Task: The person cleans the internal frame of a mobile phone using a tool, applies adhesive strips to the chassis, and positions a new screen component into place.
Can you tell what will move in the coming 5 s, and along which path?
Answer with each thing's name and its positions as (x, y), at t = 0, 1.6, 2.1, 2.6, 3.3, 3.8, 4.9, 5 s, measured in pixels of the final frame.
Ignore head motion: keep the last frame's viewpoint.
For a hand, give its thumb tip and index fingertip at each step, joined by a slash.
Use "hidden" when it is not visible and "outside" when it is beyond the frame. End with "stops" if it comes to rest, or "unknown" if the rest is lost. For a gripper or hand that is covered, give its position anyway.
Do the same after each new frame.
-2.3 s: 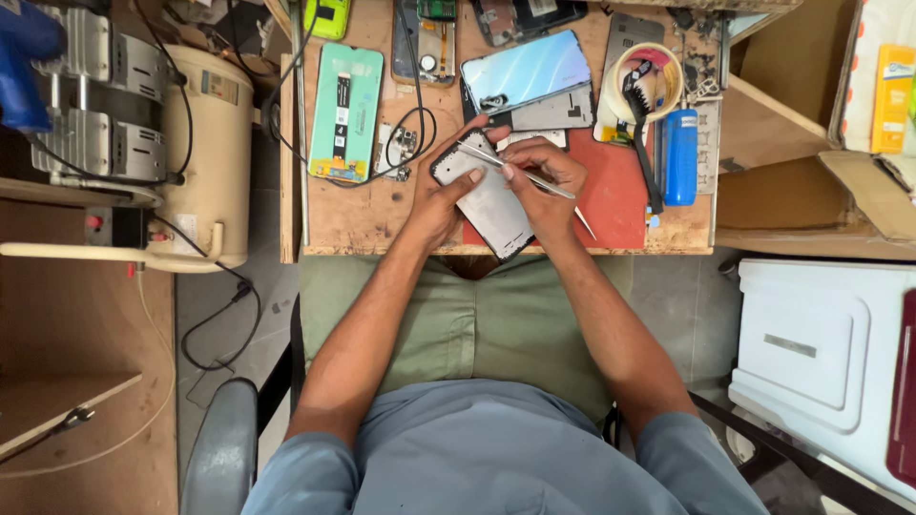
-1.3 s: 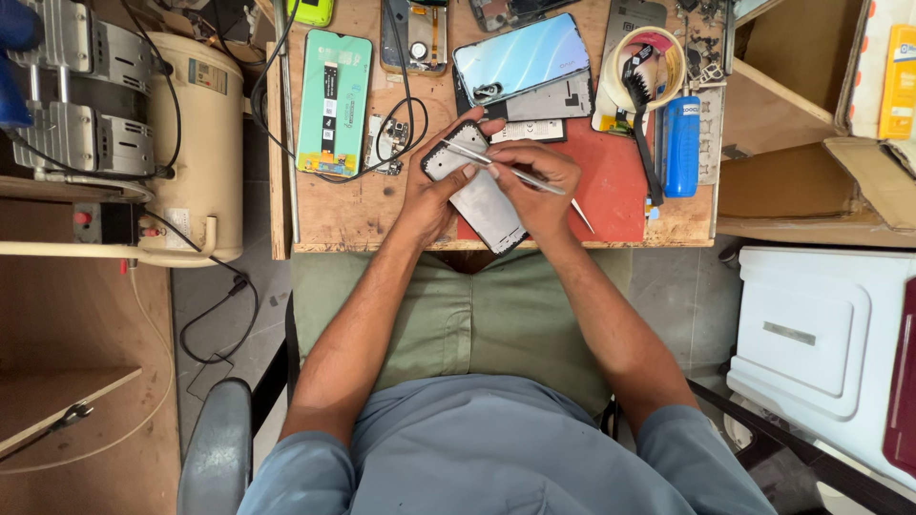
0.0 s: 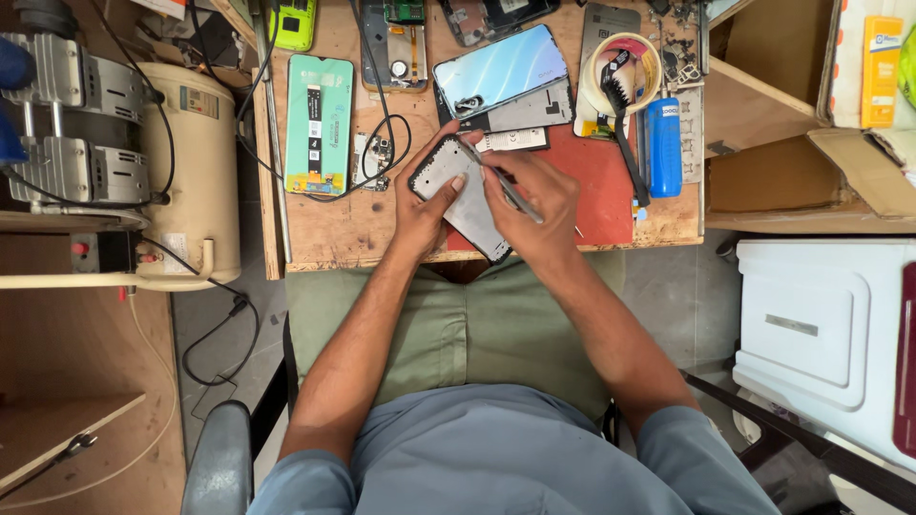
phone chassis frame: (462, 199) (476, 194) (477, 193) (473, 196) (491, 205) (490, 211) stops
long silver tweezers: (504, 185) hidden hidden outside (575, 188) (513, 217) (499, 224) (491, 231)
left hand: (466, 181)/(457, 122) (471, 172)/(468, 122) (470, 168)/(469, 120) (467, 172)/(464, 122) (472, 209)/(468, 145) (469, 225)/(469, 160) (468, 230)/(469, 164) (464, 237)/(469, 164)

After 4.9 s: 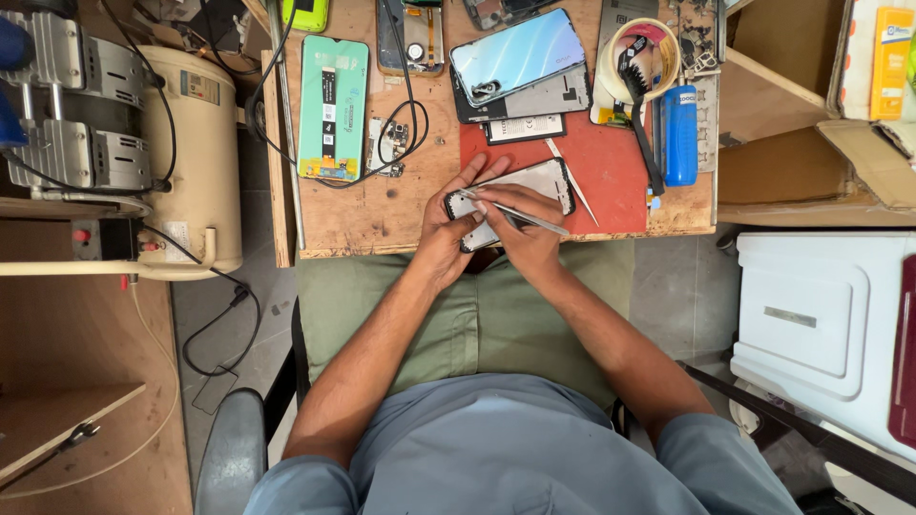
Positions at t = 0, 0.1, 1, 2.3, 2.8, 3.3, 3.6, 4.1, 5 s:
phone chassis frame: (510, 203) (510, 204) (507, 209) (517, 220) (515, 222) (511, 218) (513, 218) (516, 217) (511, 204)
long silver tweezers: (517, 215) (509, 222) (543, 210) (595, 194) (595, 193) (599, 193) (598, 190) (600, 192) (552, 230)
left hand: (485, 221)/(486, 155) (482, 227)/(486, 154) (489, 226)/(488, 166) (491, 234)/(492, 174) (489, 235)/(494, 177) (485, 231)/(491, 177) (490, 229)/(503, 188) (492, 228)/(504, 189) (509, 246)/(509, 238)
right hand: (481, 202)/(481, 189) (475, 209)/(473, 194) (527, 194)/(517, 187) (567, 193)/(569, 181) (567, 194)/(566, 183) (573, 193)/(571, 180) (575, 192)/(573, 179) (575, 194)/(572, 183) (513, 243)/(513, 235)

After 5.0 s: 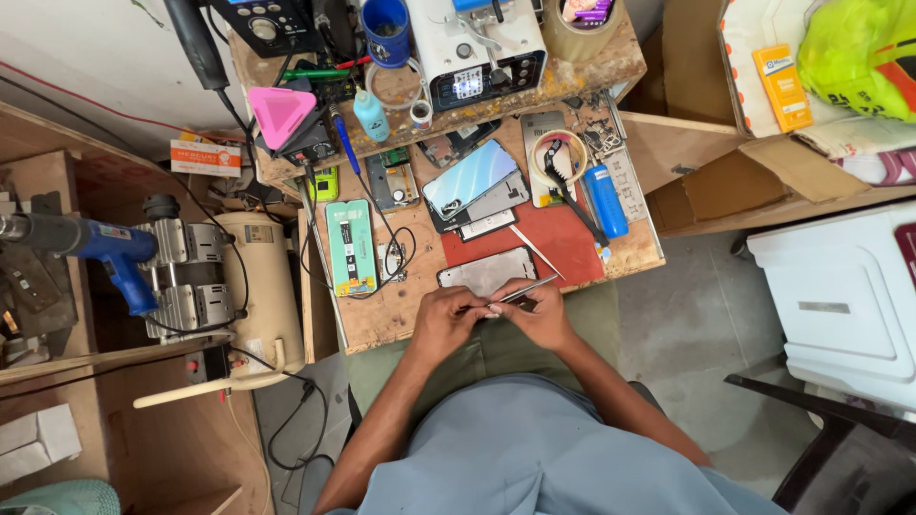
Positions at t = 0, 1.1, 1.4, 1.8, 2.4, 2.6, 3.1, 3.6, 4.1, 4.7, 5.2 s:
phone chassis frame: (488, 275) (488, 275) (488, 275) (482, 283) (460, 319) (460, 332) (460, 345) (465, 349) (470, 355) stops
long silver tweezers: (524, 290) (575, 272) (563, 262) (505, 278) (541, 285) (525, 297) (509, 312) (499, 328) (507, 324) stops
left hand: (489, 310)/(488, 304) (368, 366)/(338, 360) (365, 377)/(368, 388) (461, 320)/(428, 273) (446, 349)/(424, 273) (419, 374)/(419, 282) (411, 392)/(421, 293) (429, 402)/(427, 300) (428, 407)/(434, 310) (427, 399)/(433, 306) (423, 409)/(433, 309)
right hand: (496, 307)/(495, 300) (542, 279)/(544, 272) (535, 264)/(536, 256) (485, 280)/(486, 270) (521, 288)/(522, 279) (495, 298)/(494, 284) (477, 309)/(476, 292) (466, 324)/(463, 312) (473, 326)/(468, 308) (479, 316)/(472, 300) (471, 325)/(468, 307)

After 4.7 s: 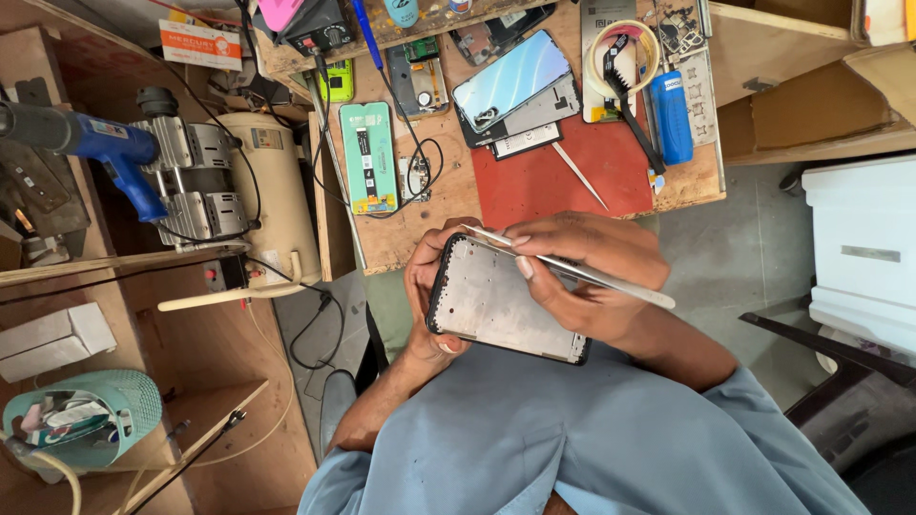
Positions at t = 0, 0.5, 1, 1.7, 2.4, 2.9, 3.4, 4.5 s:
phone chassis frame: (507, 299) (504, 301) (507, 301) (515, 290) (519, 271) (510, 276) (519, 302) (565, 280)
long silver tweezers: (568, 266) (563, 272) (567, 273) (569, 277) (561, 284) (588, 245) (575, 275) (682, 202)
left hand: (458, 346)/(465, 238) (454, 354)/(465, 241) (458, 348)/(465, 239) (487, 348)/(462, 241) (527, 342)/(441, 258) (530, 350)/(436, 278) (533, 357)/(462, 268) (513, 381)/(477, 301)
right hand: (525, 256)/(520, 238) (515, 266)/(515, 246) (520, 265)/(518, 245) (518, 263)/(519, 246) (509, 279)/(511, 263) (533, 237)/(540, 226) (525, 279)/(532, 264) (625, 218)/(625, 172)

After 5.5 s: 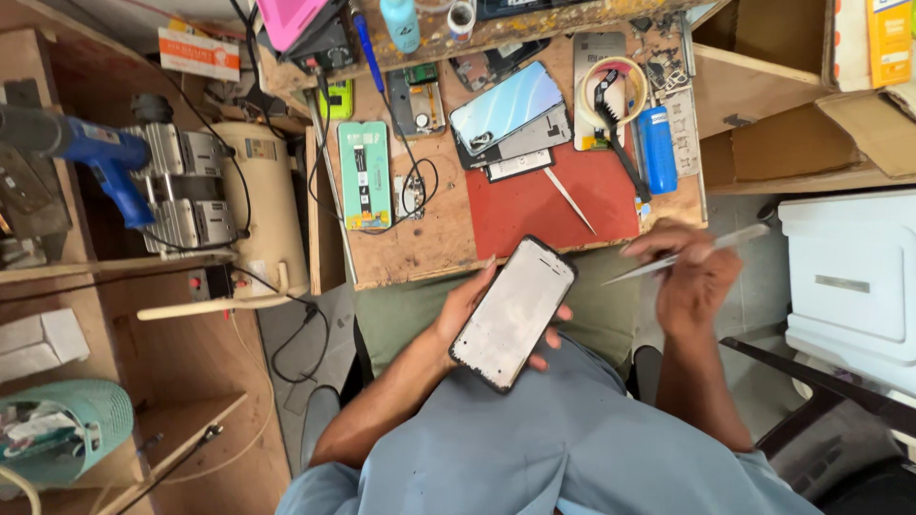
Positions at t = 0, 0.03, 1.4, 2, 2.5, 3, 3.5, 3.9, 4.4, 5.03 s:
phone chassis frame: (512, 313) (512, 312) (507, 276) (515, 273) (515, 273) (514, 283) (514, 285) (514, 288) (508, 287) (513, 273)
long silver tweezers: (684, 256) (667, 261) (531, 318) (532, 316) (559, 283) (604, 243) (604, 225) (615, 220) (573, 251) (510, 299)
left hand: (492, 258)/(558, 274) (493, 255)/(557, 271) (488, 224)/(539, 231) (499, 220)/(560, 229) (492, 223)/(543, 234) (495, 235)/(551, 246) (493, 227)/(557, 235) (495, 233)/(560, 240) (494, 228)/(543, 254) (487, 221)/(531, 242)
right hand: (690, 238)/(633, 244) (667, 246)/(621, 250) (503, 315)/(502, 307) (500, 309)/(497, 306) (529, 274)/(526, 268) (564, 228)/(566, 227) (568, 215)/(570, 217) (574, 207)/(580, 207) (551, 244)/(543, 250) (517, 271)/(509, 273)

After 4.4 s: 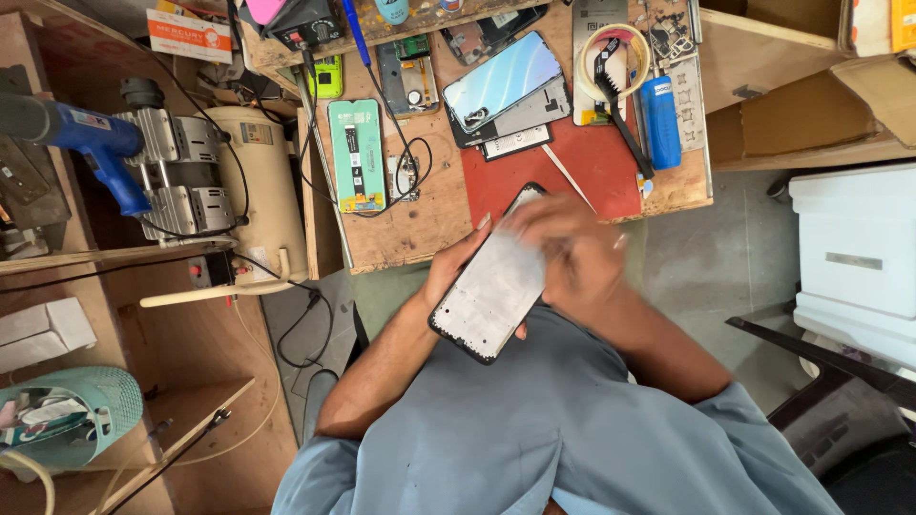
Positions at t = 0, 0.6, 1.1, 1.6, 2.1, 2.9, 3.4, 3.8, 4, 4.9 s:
phone chassis frame: (499, 275) (507, 260) (499, 257) (485, 241) (488, 219) (426, 241) (431, 230) (436, 233) (451, 222) (443, 254)
long silver tweezers: (565, 236) (502, 286) (502, 252) (491, 202) (469, 280) (600, 181) (603, 197) (603, 197) (603, 197) hidden
black cleaning brush: (621, 124) (621, 124) (621, 124) (621, 124) (621, 124) (621, 124) (616, 116) (601, 120) (484, 254) (501, 174)
left hand: (484, 214)/(536, 239) (479, 207)/(524, 228) (461, 199)/(509, 209) (454, 197)/(488, 202) (454, 189)/(490, 190) (391, 218)/(452, 193) (393, 202)/(453, 180) (394, 196)/(464, 181) (415, 192)/(473, 187) (403, 225)/(476, 208)
right hand: (542, 229)/(533, 234) (507, 257)/(498, 259) (481, 263)/(475, 267) (458, 229)/(449, 229) (442, 299)/(436, 302) (605, 207)/(599, 173) (610, 150)/(625, 130) (598, 139)/(591, 134) (495, 258)/(490, 260) (510, 191)/(483, 187)

